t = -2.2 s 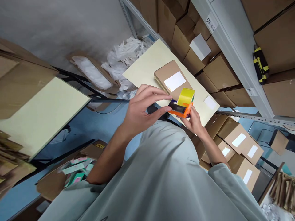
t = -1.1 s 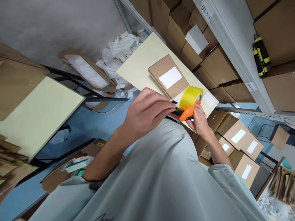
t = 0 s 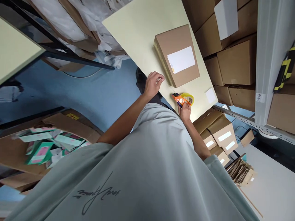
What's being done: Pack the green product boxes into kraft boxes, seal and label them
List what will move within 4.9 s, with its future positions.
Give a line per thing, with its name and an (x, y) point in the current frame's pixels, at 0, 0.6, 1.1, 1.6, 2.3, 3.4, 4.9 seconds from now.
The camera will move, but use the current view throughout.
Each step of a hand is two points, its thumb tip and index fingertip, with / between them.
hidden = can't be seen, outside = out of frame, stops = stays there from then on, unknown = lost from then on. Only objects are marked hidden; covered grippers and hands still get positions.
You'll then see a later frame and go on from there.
orange and blue tape dispenser with yellow tape: (183, 99) (182, 99) (171, 98) (192, 105) (174, 89) (197, 85) (185, 94)
small kraft box with white label: (177, 57) (177, 57) (183, 63) (182, 70) (177, 67) (182, 69) (188, 80)
left hand: (165, 78)/(163, 81) (171, 74)/(164, 70) (177, 81)/(169, 69) (174, 82)/(167, 72) (164, 60)/(168, 50) (175, 59)/(172, 44) (174, 93)/(175, 91)
right hand: (178, 104)/(181, 103) (177, 104)/(180, 104) (166, 104)/(170, 102) (188, 108)/(190, 109) (176, 97)/(174, 93) (197, 90)/(198, 88) (187, 101)/(185, 97)

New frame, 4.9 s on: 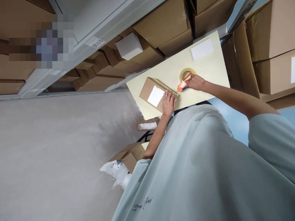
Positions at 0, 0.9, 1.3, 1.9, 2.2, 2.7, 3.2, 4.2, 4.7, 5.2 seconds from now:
orange and blue tape dispenser with yellow tape: (185, 80) (169, 61) outside outside stops
small kraft box with white label: (158, 96) (134, 113) (134, 113) (152, 96) (156, 94) (155, 95) (154, 99) (159, 95) (155, 87) (172, 78)
left hand: (176, 99)/(176, 95) (170, 88)/(165, 76) (105, 35)/outside (169, 96)/(164, 89) (173, 98)/(167, 91) (172, 97)/(168, 90) (146, 77)/(147, 84) unknown
right hand: (191, 84)/(188, 82) (168, 70)/(171, 59) outside (161, 66)/(162, 55) (178, 97)/(180, 93) (173, 89)/(172, 90) (176, 94)/(173, 97) (174, 90)/(174, 94) (174, 94)/(175, 80) (191, 87)/(188, 71)

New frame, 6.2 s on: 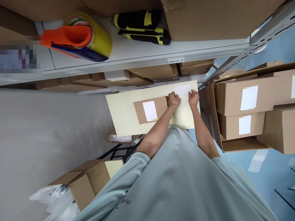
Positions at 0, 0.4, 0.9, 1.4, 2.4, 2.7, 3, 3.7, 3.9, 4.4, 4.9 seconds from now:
white label with yellow corner mark: (183, 90) (183, 90) (180, 90) (178, 92) (173, 95) (169, 98) (149, 117) (89, 145) (49, 163) (9, 176) (12, 168)
right hand: (190, 92)/(190, 90) (191, 92)/(191, 92) (179, 95)/(177, 93) (180, 97)/(177, 88) (179, 96)/(177, 87) (178, 94)/(179, 85) (184, 94)/(187, 87) (93, 145)/(118, 141) (62, 160)/(98, 154) (30, 169)/(74, 161) (19, 172)/(47, 162)

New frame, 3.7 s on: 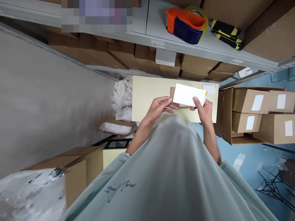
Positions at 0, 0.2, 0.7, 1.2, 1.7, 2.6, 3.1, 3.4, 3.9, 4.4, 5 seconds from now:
white label with yellow corner mark: (190, 95) (184, 95) (163, 96) (132, 100) (130, 104) (166, 110) (168, 107) (170, 102) (183, 102) (190, 106) (187, 109)
left hand: (175, 98)/(175, 102) (163, 104)/(163, 105) (141, 106)/(142, 108) (133, 104)/(132, 105) (130, 109)/(132, 110) unknown
right hand: (194, 96)/(193, 103) (185, 97)/(187, 106) (162, 98)/(169, 107) (128, 105)/(137, 106) (125, 104)/(134, 108) (168, 113)/(171, 116) (169, 110)/(172, 112) (168, 115)/(169, 118) (186, 112)/(184, 113) (199, 102)/(197, 104) (203, 105)/(202, 100)

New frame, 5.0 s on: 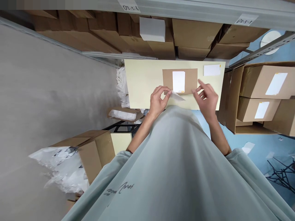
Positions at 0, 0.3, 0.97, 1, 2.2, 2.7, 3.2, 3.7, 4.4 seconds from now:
white label with yellow corner mark: (175, 96) (176, 85) (179, 78) (179, 78) (179, 83) (179, 84) (179, 81) stops
left hand: (171, 91)/(171, 93) (170, 88)/(168, 91) (174, 79)/(170, 82) (174, 78)/(171, 81) (174, 84)/(173, 85) (175, 87)/(173, 85) (175, 80)/(174, 80) (177, 84)/(176, 72) (178, 87)/(178, 77)
right hand: (193, 90)/(192, 84) (189, 90)/(188, 90) (185, 80)/(185, 83) (185, 80)/(186, 83) (185, 85)/(184, 86) (182, 87)/(184, 86) (182, 78)/(184, 78) (178, 83)/(180, 73) (181, 81)/(184, 72)

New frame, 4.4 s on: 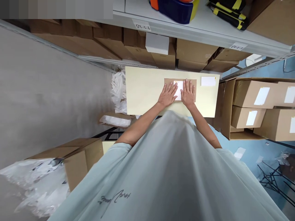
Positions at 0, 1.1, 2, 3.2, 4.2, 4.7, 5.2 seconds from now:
small kraft box with white label: (180, 90) (176, 93) (187, 117) (251, 137) (261, 158) hidden hidden
white label with yellow corner mark: (179, 90) (175, 84) (191, 107) hidden hidden hidden hidden
left hand: (179, 96)/(179, 86) (164, 95)/(162, 93) (173, 111)/(172, 107) (238, 135)/(235, 134) (213, 141)/(207, 139) (97, 211)/(108, 199) outside

